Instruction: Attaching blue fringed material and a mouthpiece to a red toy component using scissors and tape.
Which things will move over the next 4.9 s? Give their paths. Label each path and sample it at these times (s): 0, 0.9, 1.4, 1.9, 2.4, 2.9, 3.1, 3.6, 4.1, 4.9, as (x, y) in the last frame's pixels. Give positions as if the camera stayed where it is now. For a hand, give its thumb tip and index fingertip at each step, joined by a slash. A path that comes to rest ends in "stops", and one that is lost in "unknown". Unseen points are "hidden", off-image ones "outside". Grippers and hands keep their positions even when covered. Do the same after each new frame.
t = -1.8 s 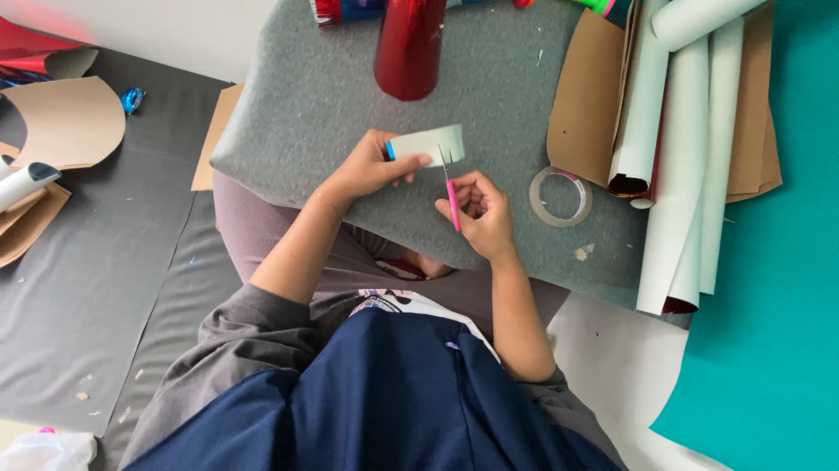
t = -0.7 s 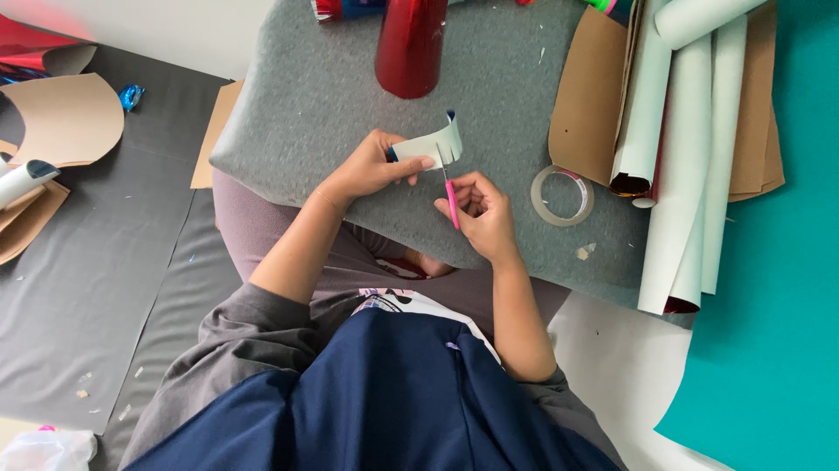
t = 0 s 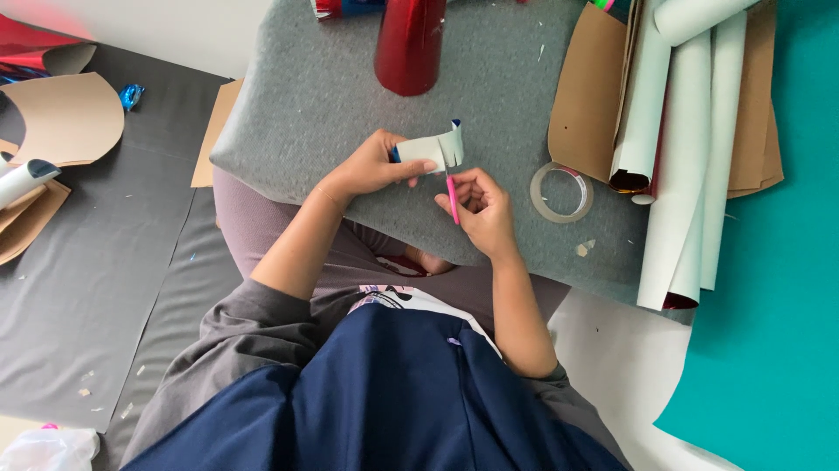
blue foil strip with white backing: (431, 150) (439, 146) (422, 134) (426, 138) (430, 144) (437, 151) (439, 150) (431, 125) (441, 131) (442, 144)
left hand: (435, 171)/(424, 177) (435, 158)/(428, 170) (425, 149)/(418, 159) (428, 152)/(423, 162) (431, 157)/(424, 169) (440, 161)/(430, 172) (438, 161)/(427, 172) (419, 141)/(417, 157) (427, 147)/(421, 163) (432, 159)/(426, 169)

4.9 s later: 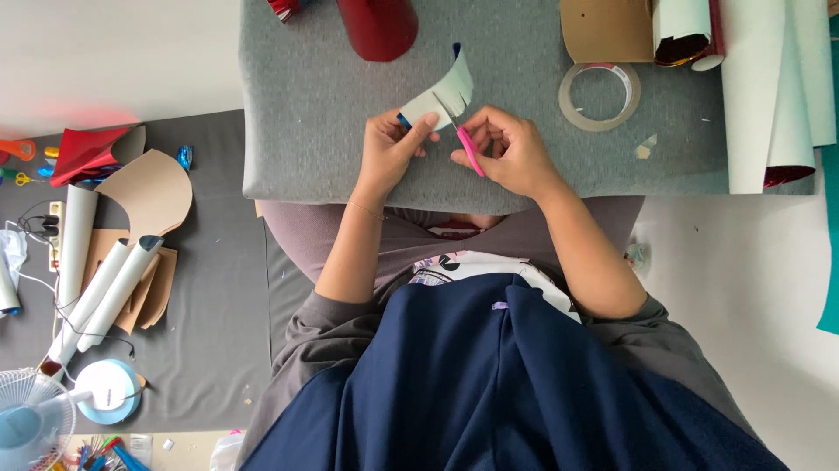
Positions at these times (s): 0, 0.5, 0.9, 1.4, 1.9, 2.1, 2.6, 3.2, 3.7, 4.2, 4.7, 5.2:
blue foil strip with white backing: (442, 96) (449, 88) (433, 71) (434, 78) (441, 97) (442, 96) (448, 93) (429, 87) (434, 92) (446, 99) (449, 93) (428, 86)
left hand: (437, 116)/(435, 128) (440, 117)/(440, 130) (419, 106)/(426, 115) (426, 110)/(430, 116) (438, 119)/(438, 135) (440, 120)/(437, 138) (438, 118)/(441, 130) (425, 110)/(431, 114) (430, 116)/(433, 119) (437, 124)/(439, 133) (437, 116)/(440, 126) (420, 110)/(427, 116)

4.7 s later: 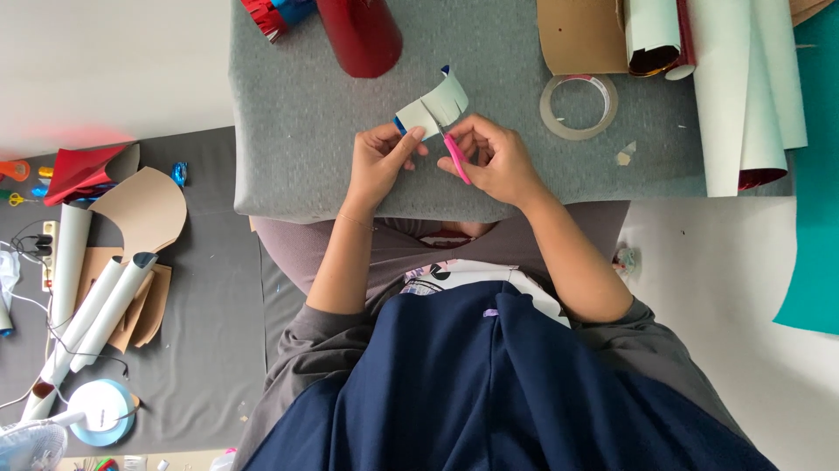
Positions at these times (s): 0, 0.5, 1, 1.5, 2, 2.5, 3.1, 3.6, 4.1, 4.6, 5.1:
blue foil strip with white backing: (434, 106) (414, 100) (413, 97) (422, 103) (432, 108) (426, 97) (421, 95) (427, 99) (437, 106) (422, 97) (424, 96)

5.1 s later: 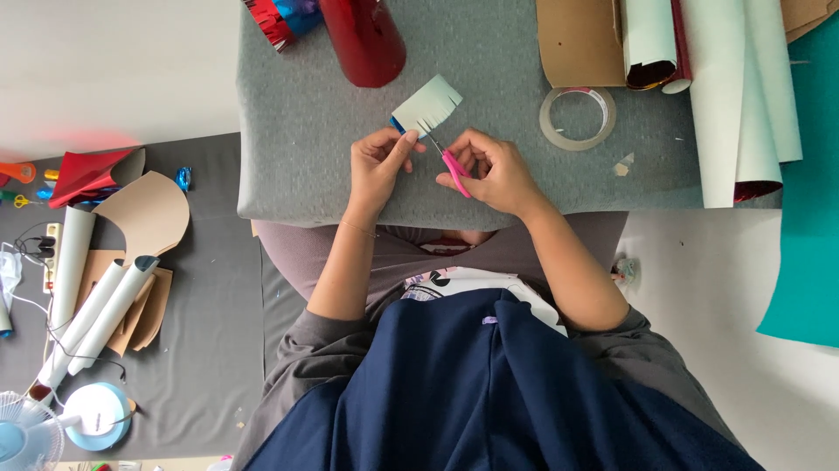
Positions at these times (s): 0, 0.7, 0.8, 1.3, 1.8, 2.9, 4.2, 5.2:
blue foil strip with white backing: (427, 106) (437, 112) (444, 116) (449, 111) (424, 101) (445, 113) (428, 101) (442, 113)
left hand: (415, 133)/(421, 141) (423, 140)/(428, 152) (429, 144)/(430, 159) (429, 143)/(432, 151) (412, 132)/(417, 135) (429, 144)/(430, 154) (416, 135)/(419, 143) (429, 146)/(428, 156)

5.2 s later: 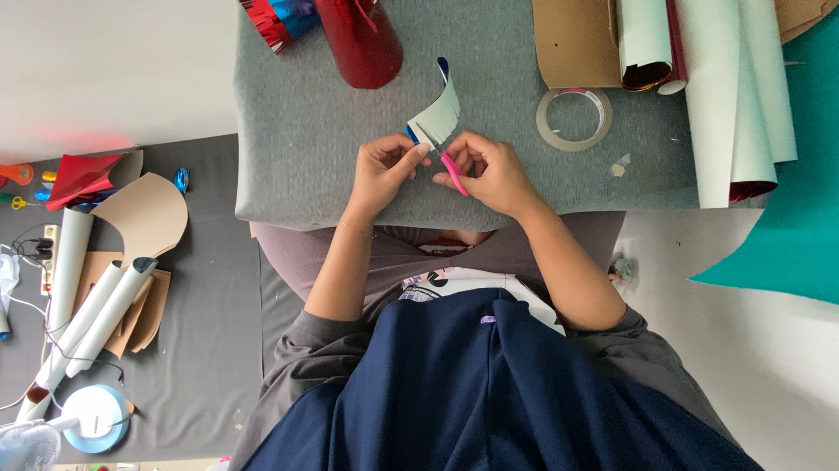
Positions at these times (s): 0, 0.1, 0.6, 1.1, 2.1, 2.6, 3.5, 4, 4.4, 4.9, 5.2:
blue foil strip with white backing: (439, 114) (439, 112) (413, 100) (426, 103) (442, 112) (416, 100) (424, 98) (426, 99) (425, 99) (432, 103) (432, 105)
left hand: (427, 147)/(425, 157) (422, 143)/(424, 151) (400, 131)/(403, 136) (411, 136)/(413, 138) (425, 144)/(426, 148) (399, 131)/(404, 131) (404, 130)/(406, 130) (405, 131)/(407, 132) (404, 131)/(408, 132) (411, 135)/(414, 135) (411, 136)/(415, 136)

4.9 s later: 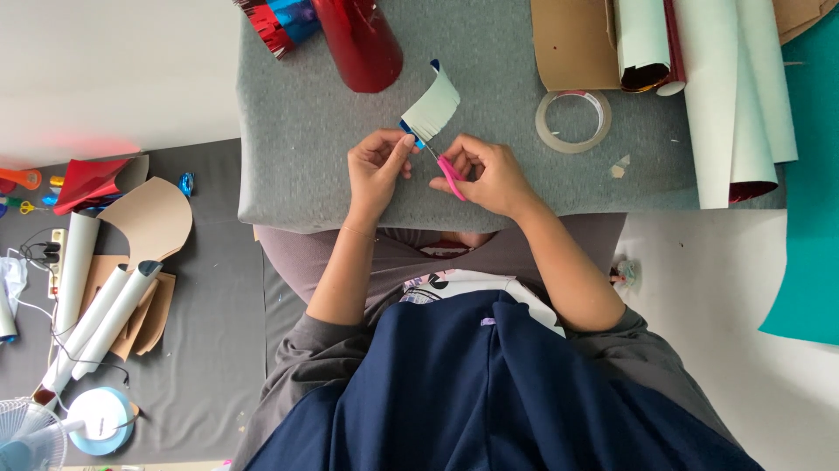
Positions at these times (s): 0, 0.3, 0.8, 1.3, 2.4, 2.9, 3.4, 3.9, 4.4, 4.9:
blue foil strip with white backing: (431, 106) (432, 107) (416, 98) (422, 101) (438, 107) (420, 111) (409, 124) (415, 125) (430, 116) (442, 126)
pink-handled scissors: (443, 164) (445, 163) (440, 167) (442, 164) (444, 166) (463, 218) (628, 236) (624, 197) (492, 71) (493, 27)
left hand: (411, 137)/(414, 137) (411, 139)/(415, 138) (397, 129)/(401, 131) (402, 132)/(408, 136) (419, 141)/(420, 146) (398, 136)/(397, 145) (392, 143)/(392, 150) (391, 148)/(392, 153) (395, 154)/(399, 170) (405, 154)/(409, 175)
right hand: (431, 187)/(442, 165) (433, 183)/(442, 166) (429, 191)/(440, 168) (431, 185)/(440, 166) (432, 184)/(442, 166) (456, 249)/(465, 223) (614, 236)/(621, 231) (619, 212)/(630, 200) (501, 88)/(498, 78) (501, 50)/(505, 46)

